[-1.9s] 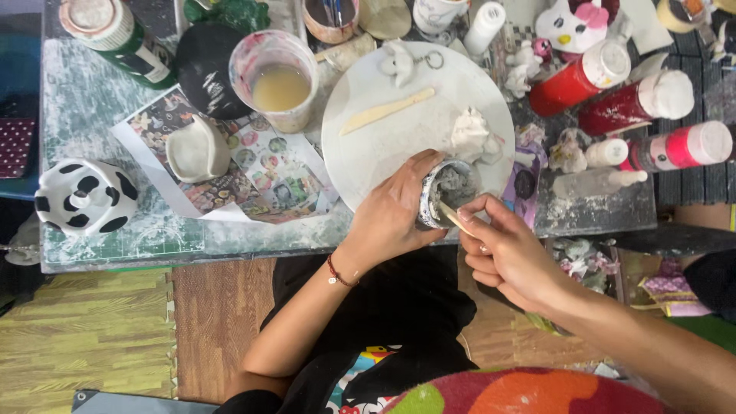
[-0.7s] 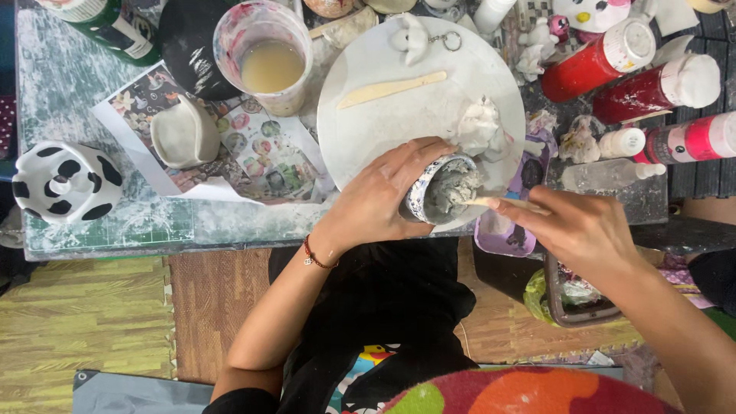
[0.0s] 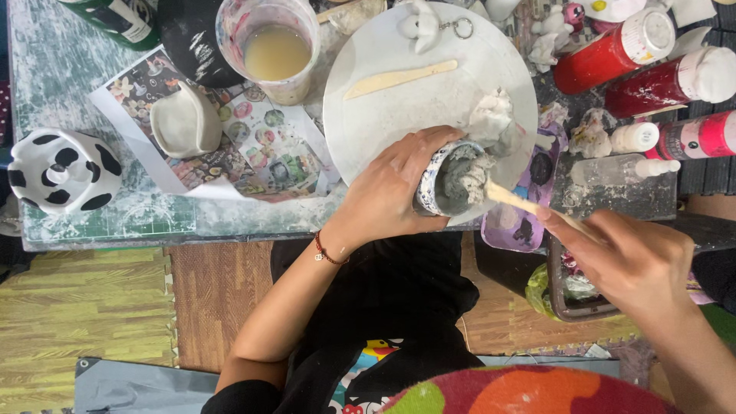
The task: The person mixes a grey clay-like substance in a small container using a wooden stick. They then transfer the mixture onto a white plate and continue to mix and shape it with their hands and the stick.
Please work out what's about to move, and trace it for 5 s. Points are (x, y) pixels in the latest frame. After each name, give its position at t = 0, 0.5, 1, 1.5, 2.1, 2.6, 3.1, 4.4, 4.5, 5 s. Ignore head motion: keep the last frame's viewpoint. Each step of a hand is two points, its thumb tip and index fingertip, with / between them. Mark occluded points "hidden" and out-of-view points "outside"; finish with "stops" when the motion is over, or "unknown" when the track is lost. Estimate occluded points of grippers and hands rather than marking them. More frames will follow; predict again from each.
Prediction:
small blue-and-white patterned cup: (451, 179) (450, 178) (451, 178) (447, 179) (439, 169) (435, 172) stops
wooden spatula stick: (517, 201) (468, 178) (491, 180) (489, 187) (461, 171) (470, 191) (485, 181) (477, 180) (477, 188) (467, 221)
grey clay lump: (465, 179) (455, 172) (458, 175) (457, 175) (448, 164) (446, 167) (453, 168) (450, 184) (450, 186) (443, 187)
left hand: (449, 219)/(456, 133) (447, 217)/(453, 131) (447, 217)/(456, 130) (444, 218)/(456, 136) (436, 211)/(440, 125) (430, 212)/(438, 128) (428, 210)/(446, 130) (418, 220)/(458, 145) (420, 221)/(459, 144) (423, 217)/(451, 137)
right hand: (562, 229)/(544, 213) (510, 206)/(488, 185) (525, 214)/(517, 191) (562, 236)/(516, 198) (485, 198)/(477, 181) (498, 208)/(492, 193) (504, 179)/(528, 180) (522, 210)/(507, 188) (502, 212)/(497, 194) (469, 210)/(466, 232)

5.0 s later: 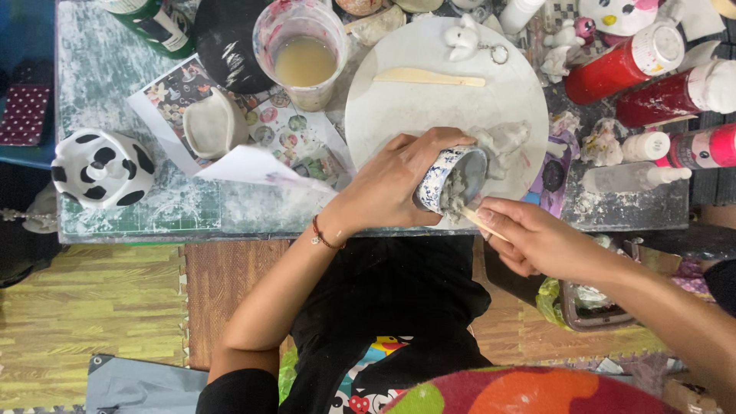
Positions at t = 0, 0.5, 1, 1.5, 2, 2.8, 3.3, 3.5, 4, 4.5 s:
small blue-and-white patterned cup: (452, 179) (443, 189) (368, 189) (274, 190) (269, 186) stops
wooden spatula stick: (481, 224) (471, 237) (467, 219) (376, 218) (390, 209) (468, 207) (453, 203) (443, 199) (441, 189) (476, 208)
grey clay lump: (458, 191) (447, 201) (453, 182) (324, 190) (316, 215) (422, 190) (415, 178) (413, 178) (420, 181) (420, 181)
left hand: (438, 219)/(469, 141) (436, 232)/(450, 148) (392, 219)/(339, 153) (312, 200)/(234, 175) (289, 248)/(228, 191) (375, 211)/(356, 145) (419, 206)/(401, 136) (421, 203)/(403, 137) (421, 197)/(408, 142) (415, 199)/(416, 151)
right hand: (482, 214)/(479, 235) (476, 225)/(470, 250) (475, 206)/(462, 231) (384, 209)/(372, 228) (397, 219)/(389, 212) (475, 228)/(484, 219) (451, 210)/(463, 202) (445, 211)/(455, 204) (457, 208)/(460, 203) (494, 215)/(478, 223)

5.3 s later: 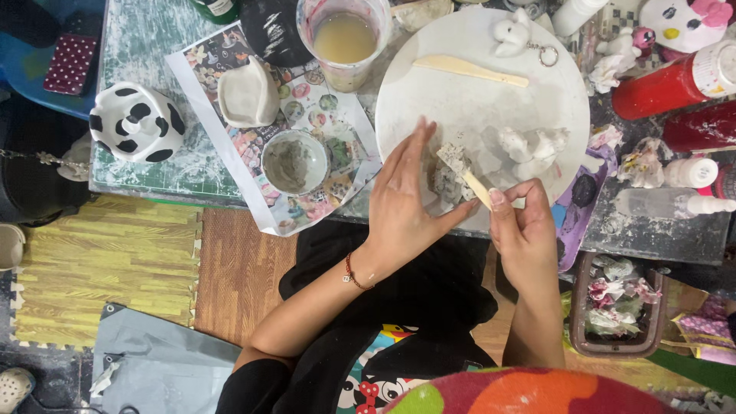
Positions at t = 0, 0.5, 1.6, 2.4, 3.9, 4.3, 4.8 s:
wooden spatula stick: (475, 185) (474, 189) (516, 234) (507, 222) (510, 215) (515, 213) (524, 210)
left hand: (471, 206)/(423, 122) (468, 207)/(445, 129) (474, 252)/(506, 235) (418, 187)/(504, 212) (414, 203)/(469, 189) (421, 196)/(472, 180) (423, 218)/(466, 188)
right hand: (495, 195)/(504, 202) (492, 198)/(501, 205) (511, 239)/(511, 262) (517, 229)/(497, 253) (520, 244)/(504, 267) (523, 241)/(505, 263) (532, 238)/(509, 259)

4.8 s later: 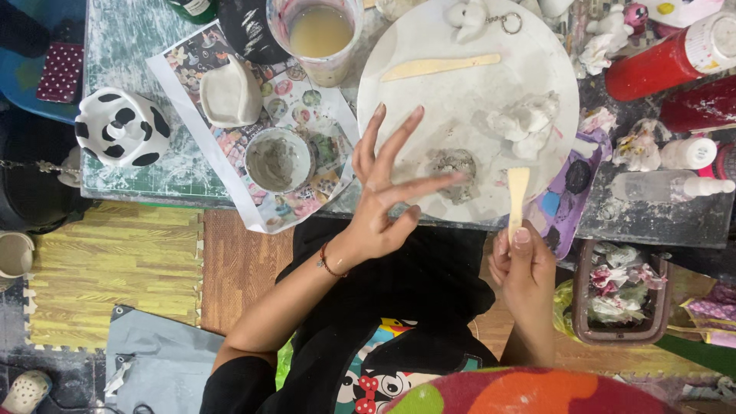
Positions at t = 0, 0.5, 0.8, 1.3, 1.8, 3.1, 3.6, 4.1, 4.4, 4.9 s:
wooden spatula stick: (516, 202) (496, 219) (490, 227) (484, 231) (488, 229) (492, 237) (510, 231) (504, 227) (500, 229) (492, 230)
left hand: (412, 214)/(453, 182) (459, 260)/(494, 232) (465, 222)/(496, 220) (459, 202)/(490, 204) (462, 194)/(492, 189) (450, 212)/(496, 212) (411, 205)/(464, 180) (407, 202)/(459, 170) (419, 199)/(467, 181) (415, 200)/(465, 178)
right hand: (525, 231)/(502, 252) (505, 235)/(504, 265) (503, 230)/(496, 265) (495, 236)/(496, 273) (501, 240)/(500, 276) (506, 251)/(505, 290) (522, 244)/(518, 283) (515, 244)/(509, 281) (510, 245)/(506, 283) (505, 239)/(487, 258)

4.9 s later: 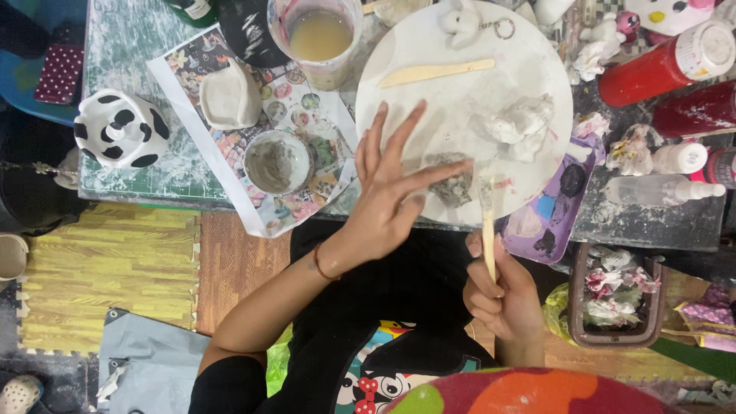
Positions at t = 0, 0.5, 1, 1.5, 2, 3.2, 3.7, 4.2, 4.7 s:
wooden spatula stick: (488, 230) (486, 238) (481, 246) (478, 245) (486, 248) (508, 246) (505, 239) (516, 235) (517, 235)
left hand: (411, 200)/(460, 178) (455, 247)/(493, 220) (441, 221)/(482, 221) (432, 198)/(471, 204) (445, 188)/(473, 201) (454, 215)/(492, 222) (413, 206)/(492, 189) (433, 202)/(478, 178) (427, 202)/(458, 171)
right hand: (501, 239)/(483, 258) (499, 244)/(472, 250) (492, 255)/(469, 261) (493, 258)/(474, 267) (506, 261)/(486, 273) (519, 249)/(507, 261) (517, 243)/(500, 249) (531, 250)/(512, 257) (532, 252)/(514, 258)

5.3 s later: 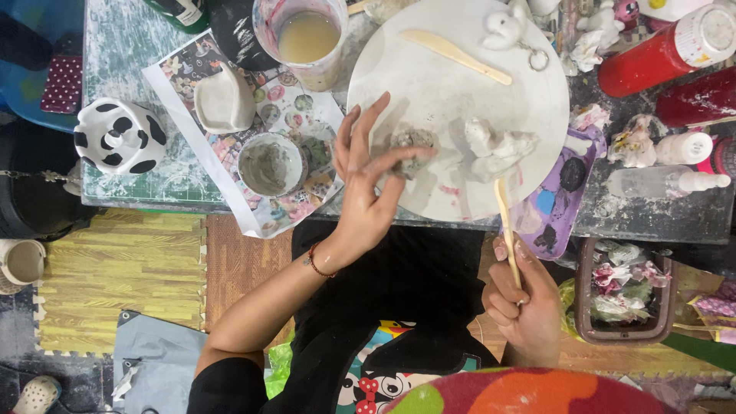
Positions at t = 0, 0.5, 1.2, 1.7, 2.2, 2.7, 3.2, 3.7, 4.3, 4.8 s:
small blue-and-white patterned cup: (273, 164) (273, 164) (273, 164) (273, 164) (273, 164) (276, 167) (316, 220) (377, 216) (398, 226) (437, 234)
wooden spatula stick: (507, 231) (501, 229) (502, 227) (481, 225) (435, 217) (445, 237) (448, 234) (451, 232) (490, 237) (542, 240)
grey clay lump: (412, 149) (392, 106) (415, 50) (509, 155) stops
left hand: (393, 182)/(429, 158) (374, 150)/(403, 111) (406, 95)/(409, 29) (358, 141)/(409, 116) (226, 180)/(236, 144) (313, 191)/(207, 137) (345, 252)/(246, 193) (380, 268)/(319, 148) (398, 282)/(365, 160) (435, 291)/(415, 158)
right hand: (524, 248)/(503, 255) (517, 243)/(497, 253) (517, 243)/(495, 251) (495, 244)/(467, 248) (441, 233)/(444, 222) (422, 235)/(428, 223) (442, 230)/(443, 221) (398, 264)/(428, 208) (435, 236)/(446, 221) (488, 221)/(495, 221)

